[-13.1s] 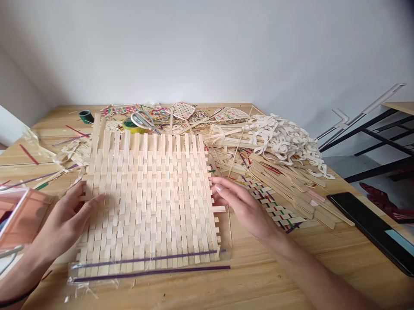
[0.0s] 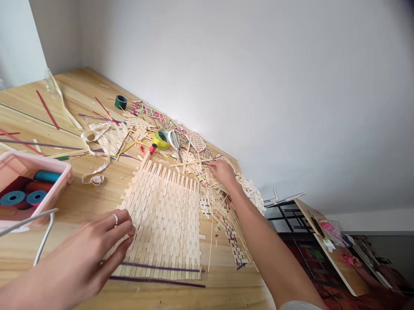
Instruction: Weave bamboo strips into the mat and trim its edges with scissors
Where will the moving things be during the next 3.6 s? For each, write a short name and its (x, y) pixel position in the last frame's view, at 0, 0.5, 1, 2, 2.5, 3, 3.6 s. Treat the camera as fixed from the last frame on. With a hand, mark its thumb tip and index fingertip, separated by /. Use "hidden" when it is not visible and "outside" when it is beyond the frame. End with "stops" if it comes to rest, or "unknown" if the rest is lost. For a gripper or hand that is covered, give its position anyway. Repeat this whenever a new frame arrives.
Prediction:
long flat bamboo strip: (194, 162) (194, 162) (194, 162) (196, 162) (287, 169) (213, 194) (192, 204)
left hand: (128, 238)/(129, 248) (128, 237)/(127, 250) (130, 237)/(131, 248) (134, 236)/(133, 242) (97, 271)/(111, 255) (108, 237)/(95, 214) (151, 174)/(137, 169)
right hand: (212, 167)/(208, 167) (214, 166)/(211, 166) (211, 164)/(208, 165) (213, 160)/(208, 160) (336, 172)/(330, 164) (254, 206)/(250, 204) (229, 213)/(224, 209)

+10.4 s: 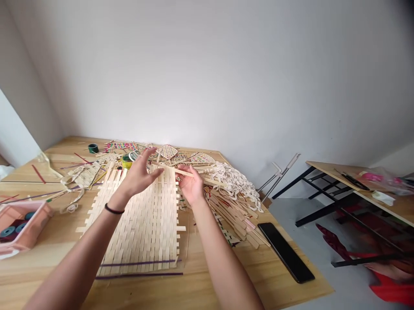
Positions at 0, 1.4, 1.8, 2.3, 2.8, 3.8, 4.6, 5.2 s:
large woven bamboo mat: (137, 220) (132, 211) stops
long flat bamboo strip: (191, 175) (196, 170) (193, 170) (193, 169) (197, 170) (228, 170) (215, 168) (217, 169)
left hand: (164, 167)/(160, 151) (175, 175)/(172, 160) (174, 172)/(173, 164) (173, 172)/(172, 165) (170, 172)/(172, 169) (167, 170)/(170, 171) (163, 171)/(168, 171) (164, 172)/(168, 171)
right hand: (189, 164)/(181, 167) (183, 167)/(179, 165) (185, 167)/(180, 166) (186, 167)/(181, 166) (186, 168)/(182, 168) (198, 168)/(192, 167) (195, 167)/(189, 168) (193, 168)/(187, 169)

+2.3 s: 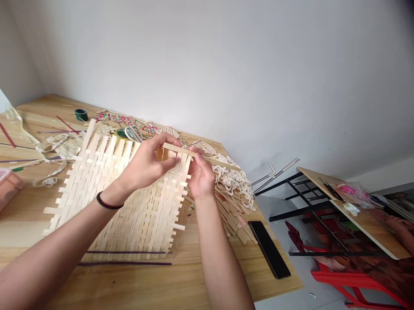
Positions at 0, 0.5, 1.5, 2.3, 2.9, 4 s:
long flat bamboo strip: (204, 158) (209, 160) (253, 166) (234, 161) (237, 162) (250, 165)
left hand: (179, 157)/(179, 149) (176, 157)/(178, 154) (172, 154)/(175, 155) (167, 155)/(173, 155) (167, 156)/(172, 156) (162, 154)/(172, 152)
right hand: (195, 153)/(188, 151) (196, 155)/(189, 154) (213, 157)/(204, 155) (207, 156)/(199, 155) (206, 156)/(197, 156) (204, 157)/(195, 156)

